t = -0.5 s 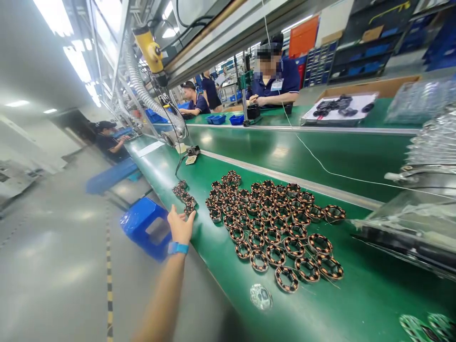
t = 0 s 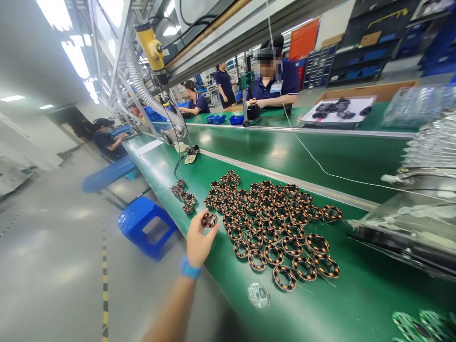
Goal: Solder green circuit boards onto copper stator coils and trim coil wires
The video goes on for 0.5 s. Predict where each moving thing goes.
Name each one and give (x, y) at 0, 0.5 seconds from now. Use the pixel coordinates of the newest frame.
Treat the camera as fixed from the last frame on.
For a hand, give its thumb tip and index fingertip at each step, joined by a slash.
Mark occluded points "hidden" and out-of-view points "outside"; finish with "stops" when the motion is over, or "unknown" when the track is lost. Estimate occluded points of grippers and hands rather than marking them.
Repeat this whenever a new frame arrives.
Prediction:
copper stator coil: (209, 220) outside
left hand: (218, 223)/(210, 209) outside

